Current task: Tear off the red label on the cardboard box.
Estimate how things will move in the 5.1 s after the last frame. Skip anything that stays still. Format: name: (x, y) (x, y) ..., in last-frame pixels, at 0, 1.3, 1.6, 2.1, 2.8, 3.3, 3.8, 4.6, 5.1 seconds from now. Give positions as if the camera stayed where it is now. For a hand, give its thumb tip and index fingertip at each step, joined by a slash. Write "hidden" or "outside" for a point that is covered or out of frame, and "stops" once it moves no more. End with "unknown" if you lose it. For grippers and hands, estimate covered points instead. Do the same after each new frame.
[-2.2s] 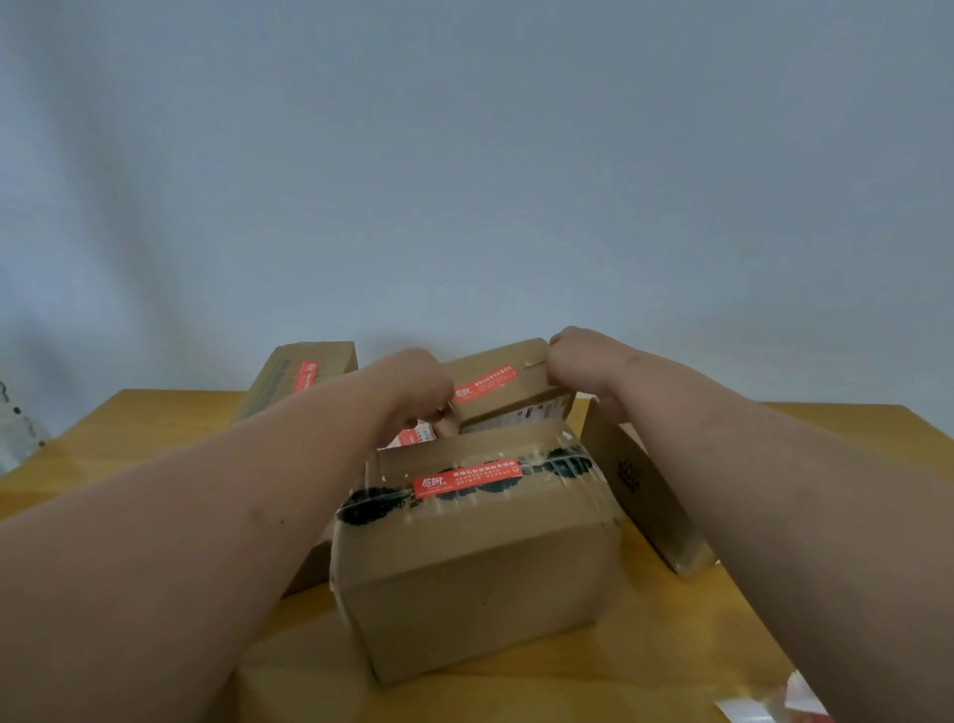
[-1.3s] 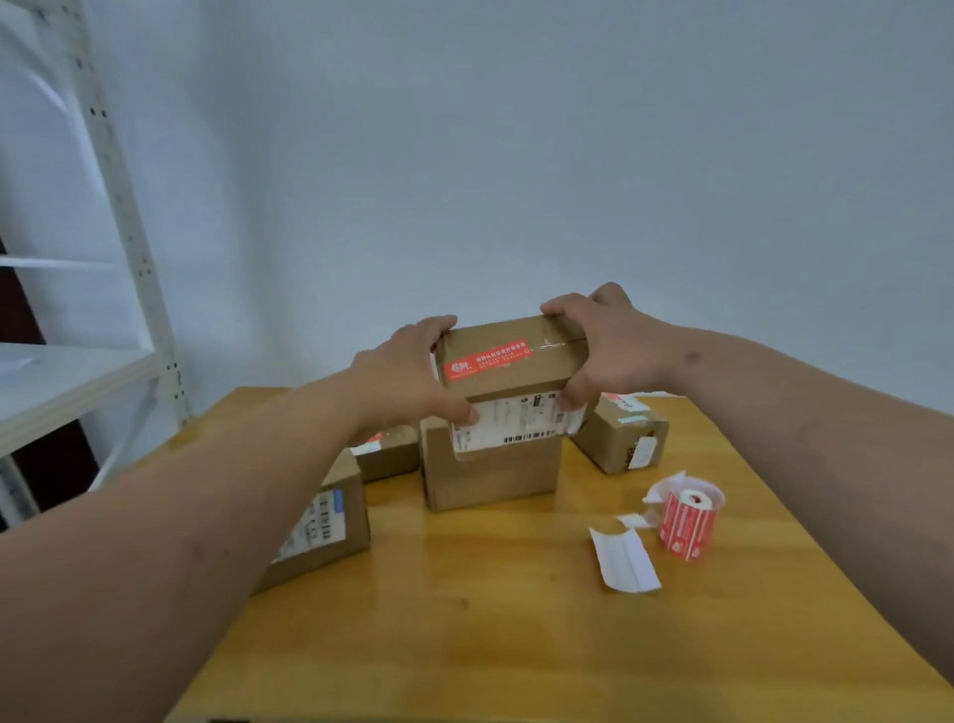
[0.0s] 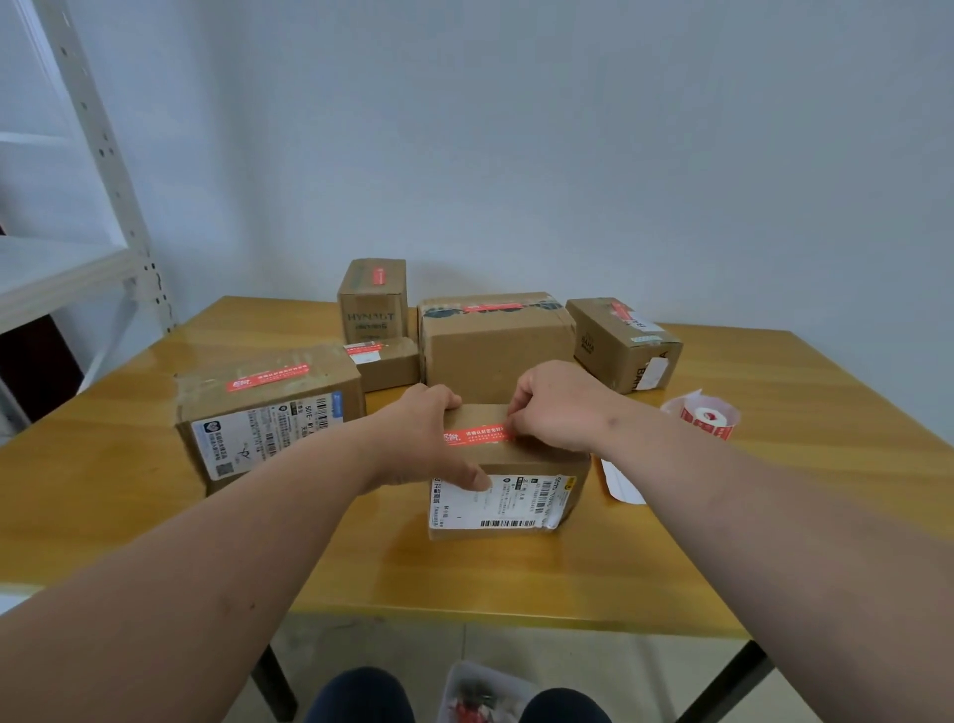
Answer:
red label strip: (475, 437) (473, 436) (476, 433) (476, 432) (474, 424) (505, 399) (506, 404) (508, 429) (509, 432)
left hand: (491, 482)/(463, 396) (485, 489)/(464, 398) (487, 489)/(463, 399) (487, 487)/(463, 398) (488, 488)/(464, 398) (502, 475)/(461, 380) (476, 395)/(462, 412) (481, 409)/(463, 422) (481, 408)/(466, 417)
right hand: (505, 416)/(508, 425) (491, 421)/(502, 424) (497, 419)/(507, 428) (493, 413)/(501, 421) (488, 399)/(507, 406) (530, 391)/(536, 390) (526, 398)/(542, 401) (536, 417)/(551, 427) (533, 424)/(544, 432)

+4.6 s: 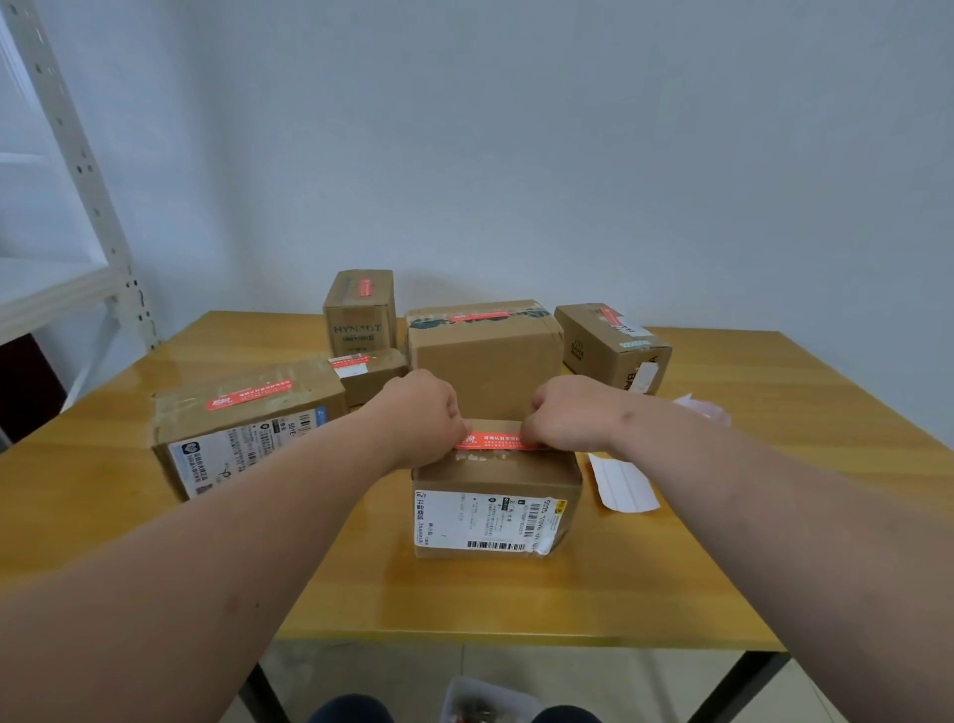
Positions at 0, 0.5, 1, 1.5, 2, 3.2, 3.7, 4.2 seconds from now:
left hand: (467, 421)/(450, 436) (468, 420)/(453, 430) (471, 421)/(459, 425) (469, 426)/(458, 426) (459, 418)/(460, 402) (470, 452)/(463, 418) (453, 442)/(459, 424) (458, 445)/(437, 463)
right hand: (524, 428)/(539, 438) (521, 436)/(533, 443) (522, 437)/(533, 446) (518, 438)/(537, 435) (524, 446)/(530, 445) (511, 452)/(523, 450) (522, 441)/(524, 444) (524, 459)/(543, 455)

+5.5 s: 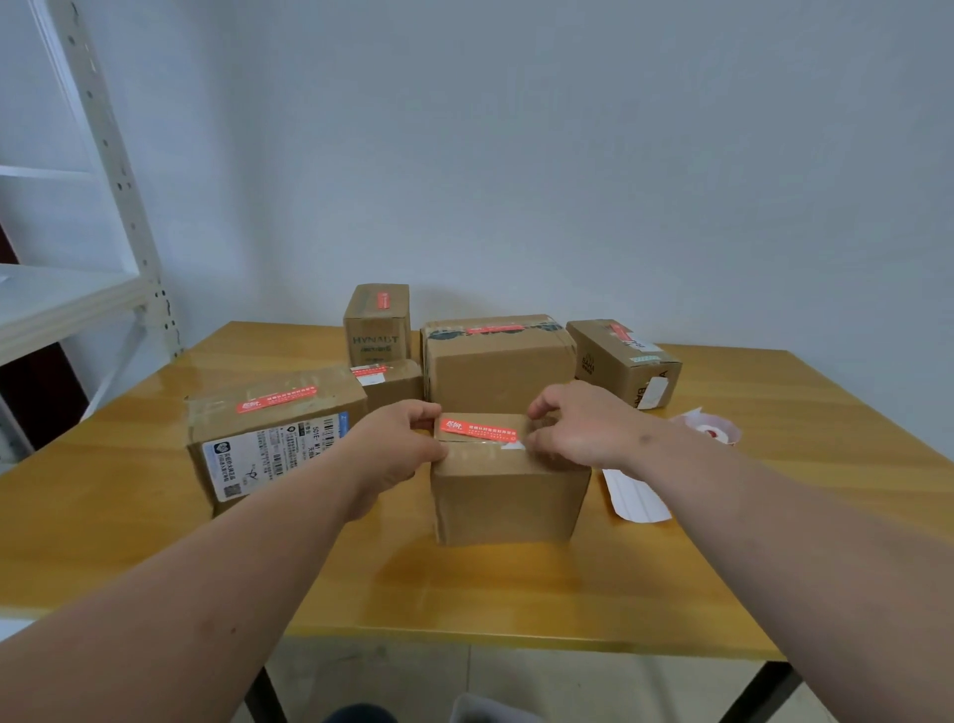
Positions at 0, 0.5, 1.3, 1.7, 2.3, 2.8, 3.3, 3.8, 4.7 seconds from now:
left hand: (446, 448)/(444, 402) (462, 438)/(469, 412) (472, 427)/(457, 422) (456, 419)/(457, 427) (467, 417)/(449, 420) (451, 416)/(451, 427) (433, 420)/(457, 417) (470, 377)/(473, 399) (462, 404)/(479, 384)
right hand: (522, 434)/(523, 409) (529, 433)/(514, 412) (538, 420)/(513, 424) stops

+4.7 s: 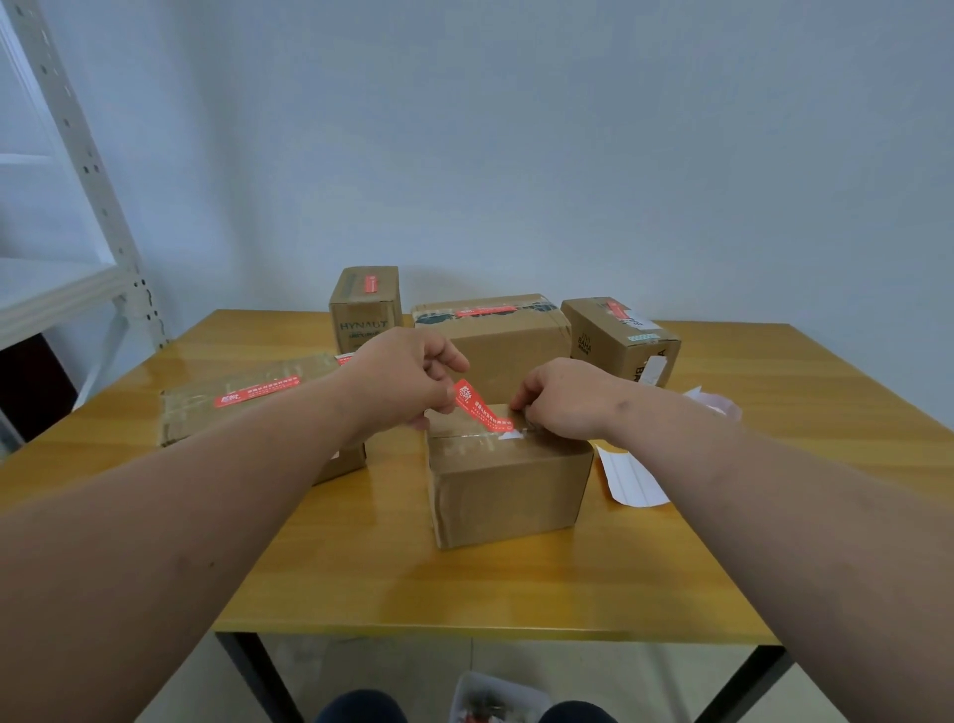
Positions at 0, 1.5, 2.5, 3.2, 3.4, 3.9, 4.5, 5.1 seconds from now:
red label strip: (480, 410) (541, 357) (526, 356) (515, 359) (520, 362) (513, 380) (493, 386) (492, 397)
left hand: (449, 392)/(467, 371) (559, 405)/(535, 309) (526, 374)/(525, 370) (511, 367)/(509, 362) (524, 377)/(512, 371) (518, 393)/(507, 384) (491, 387)/(486, 372) (490, 399)/(491, 409)
right hand: (533, 405)/(509, 410) (548, 371)/(542, 376) (527, 362)/(527, 358) (523, 360)/(514, 319) (526, 373)/(518, 342) (520, 378)/(511, 350) (493, 388)/(484, 369) (495, 397)/(488, 358)

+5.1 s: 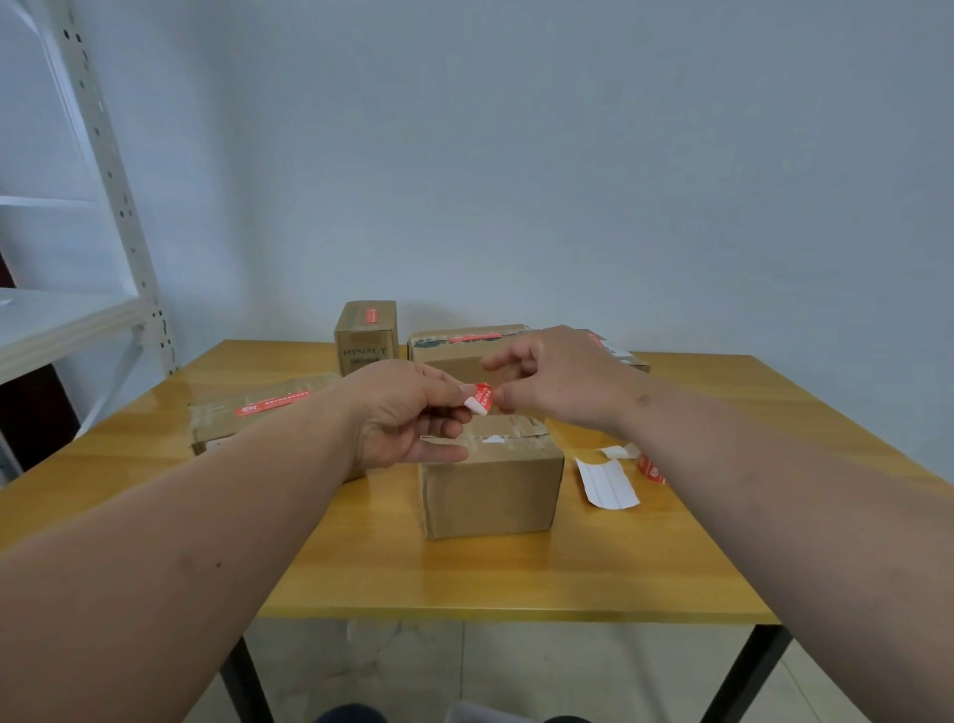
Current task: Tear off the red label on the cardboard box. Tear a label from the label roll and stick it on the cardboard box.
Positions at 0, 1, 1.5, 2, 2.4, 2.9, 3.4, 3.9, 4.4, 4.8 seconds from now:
red label strip: (480, 398) (499, 415) (496, 438) (487, 568) (474, 692) (476, 706) hidden hidden hidden hidden
left hand: (478, 400)/(479, 408) (494, 411)/(485, 409) (494, 447)/(488, 436) (484, 570)/(482, 557) (455, 691)/(465, 684) (478, 692)/(479, 669) (520, 654)/(521, 671) (529, 381)/(537, 369) (566, 365)/(576, 364) (554, 372)/(562, 375)
right hand: (482, 397)/(476, 368) (501, 410)/(491, 419) (502, 446)/(501, 432) (498, 511)/(499, 507) (481, 526)/(486, 520) (489, 521)/(493, 521) (527, 494)/(527, 497) (622, 396)/(633, 414) (673, 388)/(659, 393) (582, 436)/(586, 433)

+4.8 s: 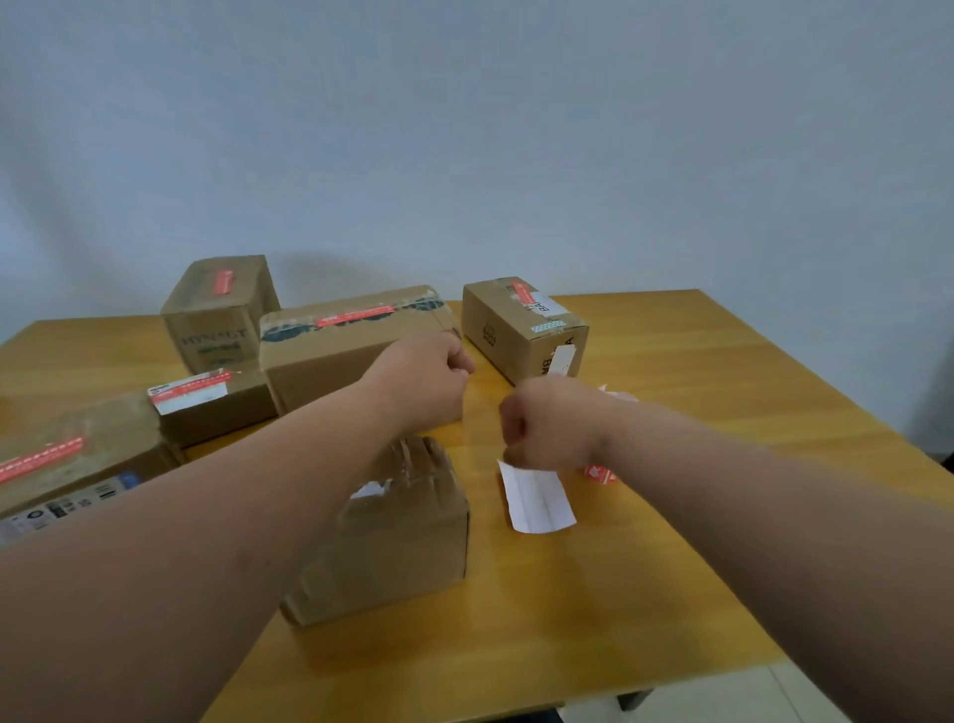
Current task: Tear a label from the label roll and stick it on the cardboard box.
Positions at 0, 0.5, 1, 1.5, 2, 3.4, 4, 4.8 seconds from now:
sheet of red labels with white backing: (537, 498) (522, 471) (444, 385) (430, 413) (424, 414) (434, 412) (434, 409) (424, 411)
left hand: (461, 365)/(475, 365) (432, 366)/(450, 365) (417, 361)/(408, 373) (401, 359)/(397, 372) (403, 356)/(394, 379) (417, 347)/(411, 369) (422, 346)/(419, 365) (414, 346)/(401, 367)
right hand: (503, 449)/(509, 441) (511, 459)/(525, 467) (458, 390)/(464, 386) (414, 364)/(425, 365) (399, 377)/(409, 377) (417, 363)/(433, 367) (425, 360)/(441, 362) (409, 363)/(420, 359)

